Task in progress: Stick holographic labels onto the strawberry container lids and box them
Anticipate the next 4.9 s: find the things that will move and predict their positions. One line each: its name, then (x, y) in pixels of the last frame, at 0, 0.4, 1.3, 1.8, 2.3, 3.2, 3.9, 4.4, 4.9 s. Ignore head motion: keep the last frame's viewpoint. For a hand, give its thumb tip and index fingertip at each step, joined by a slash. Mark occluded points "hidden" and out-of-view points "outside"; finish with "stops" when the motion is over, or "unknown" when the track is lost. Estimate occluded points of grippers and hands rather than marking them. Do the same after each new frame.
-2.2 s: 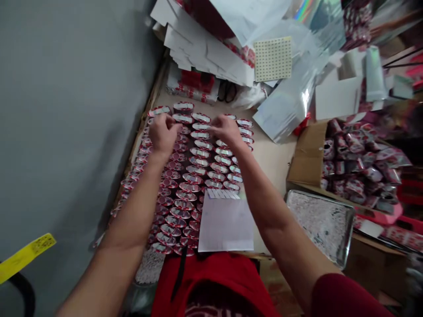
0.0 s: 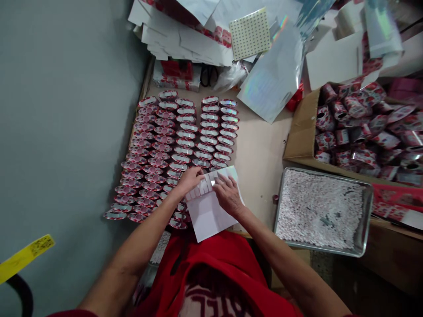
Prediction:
small holographic label: hidden (213, 193) (175, 146) (165, 114) stops
small holographic label: hidden hidden hidden hidden hidden (159, 119) (145, 110) stops
left hand: (204, 177)/(203, 178) (208, 173)/(208, 172) (169, 143)/(170, 146) (157, 111)/(158, 113) (158, 112)/(159, 114) (153, 117)/(159, 124) (139, 110)/(140, 114) (141, 111)/(142, 114) (142, 112)/(135, 110)
right hand: (217, 188)/(213, 188) (212, 192)/(216, 194) (179, 142)/(183, 147) (173, 115)/(175, 117) (172, 115)/(174, 118) unknown

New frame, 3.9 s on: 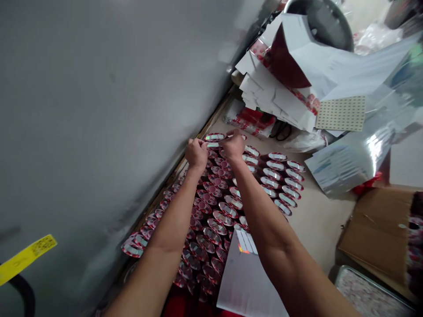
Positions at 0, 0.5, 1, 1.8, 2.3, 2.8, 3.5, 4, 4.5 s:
small holographic label: hidden hidden hidden hidden hidden hidden (288, 275) (255, 236) (219, 173)
left hand: (205, 142)/(204, 146) (205, 143)/(205, 146) (205, 143)/(200, 140) (266, 249)/(270, 244) (276, 262)/(276, 262) (274, 276)/(270, 272) (271, 247)/(267, 246) (243, 223)/(243, 223) (212, 171)/(211, 173)
right hand: (224, 143)/(226, 135) (224, 143)/(224, 135) (223, 143)/(228, 137) (258, 278)/(255, 258) (285, 273)/(281, 253) (288, 298)/(277, 279) outside/(307, 302) (273, 249)/(268, 242) (228, 173)/(227, 177)

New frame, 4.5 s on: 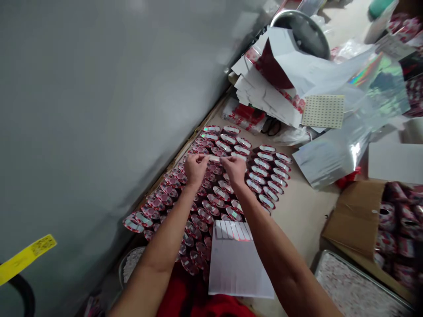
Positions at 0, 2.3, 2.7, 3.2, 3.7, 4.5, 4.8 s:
white label backing sheet: (237, 261) (237, 261) (237, 261) (237, 261) (237, 261) (235, 260) (236, 273)
small holographic label: (214, 158) (205, 142) stops
left hand: (208, 156)/(207, 158) (211, 156)/(209, 159) (212, 148)/(211, 150) (214, 149)/(210, 149) (232, 169)/(229, 164) (268, 247)/(265, 245) (271, 249)/(263, 250)

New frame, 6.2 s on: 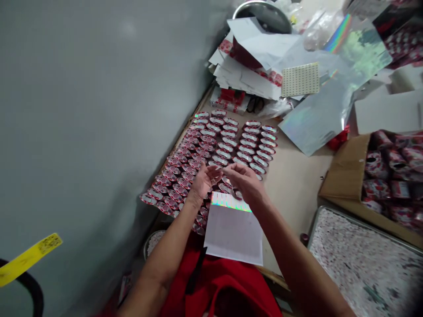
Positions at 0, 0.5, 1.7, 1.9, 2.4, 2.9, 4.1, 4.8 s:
white label backing sheet: (234, 229) (234, 229) (234, 229) (234, 229) (234, 229) (234, 229) (234, 229) (253, 205)
small holographic label: (221, 170) (207, 155) (194, 133) (195, 134) (193, 132) (193, 132) (193, 132) hidden
small holographic label: hidden hidden hidden hidden (200, 137) (206, 143) (207, 138) hidden
left hand: (205, 161)/(218, 169) (205, 155)/(202, 156) (189, 132)/(190, 130) (187, 132)/(184, 126) (193, 135)/(196, 142) (202, 143)/(200, 145) (214, 148)/(209, 144) (232, 198)/(229, 177)
right hand: (225, 170)/(227, 176) (211, 153)/(215, 159) (198, 134)/(202, 137) (199, 135)/(206, 135) (202, 127)/(208, 133) (212, 143)/(219, 144) (238, 151)/(245, 154) (303, 224)/(302, 222)

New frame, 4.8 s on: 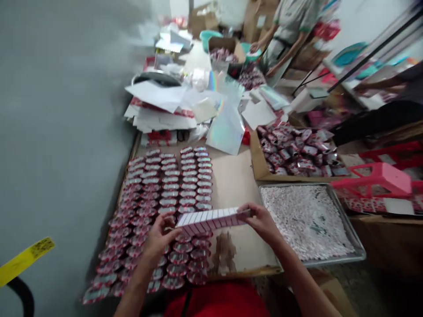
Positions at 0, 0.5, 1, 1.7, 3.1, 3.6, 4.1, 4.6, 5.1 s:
white label backing sheet: (211, 220) (195, 129) (152, 89) stops
holographic label sheet: (225, 129) (225, 129) (225, 129) (233, 134) (248, 220) (267, 245) (280, 266) (278, 262) (277, 258)
left hand: (184, 228)/(177, 210) (187, 125)/(183, 129) (166, 93)/(156, 86) (198, 169)/(194, 167) unknown
right hand: (237, 217)/(238, 215) (244, 160)/(245, 160) (231, 149)/(239, 148) (241, 155)/(243, 156) (260, 203)/(259, 187) (278, 232)/(268, 219) (299, 265)/(293, 260) (280, 245)/(279, 248) (273, 237)/(273, 241)

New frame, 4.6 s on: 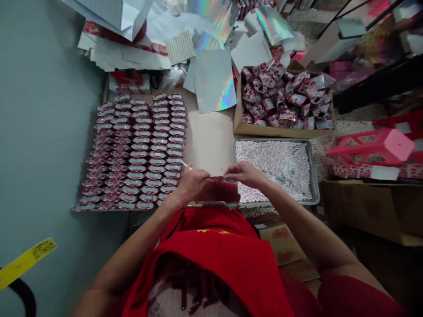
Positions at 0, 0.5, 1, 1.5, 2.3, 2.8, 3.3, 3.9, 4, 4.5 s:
holographic label sheet: (215, 189) (216, 187) (216, 185) (213, 184) (214, 183) (214, 183) (212, 179) (204, 173) (204, 172) (179, 171)
left hand: (214, 179)/(212, 182) (211, 177)/(212, 172) (210, 173)/(212, 172) (206, 170)/(206, 171) (204, 172)/(204, 171) (203, 169)/(204, 170) (194, 164)/(195, 168) (181, 158)/(180, 161) (179, 158)/(179, 162) (154, 157)/(155, 159)
right hand: (222, 179)/(222, 181) (219, 173)/(221, 178) (219, 172)/(220, 174) (213, 168)/(214, 171) (212, 174)/(211, 175) (211, 166)/(210, 168) (203, 160)/(200, 163) (191, 153)/(191, 157) (189, 154)/(189, 157) (160, 153)/(159, 151)

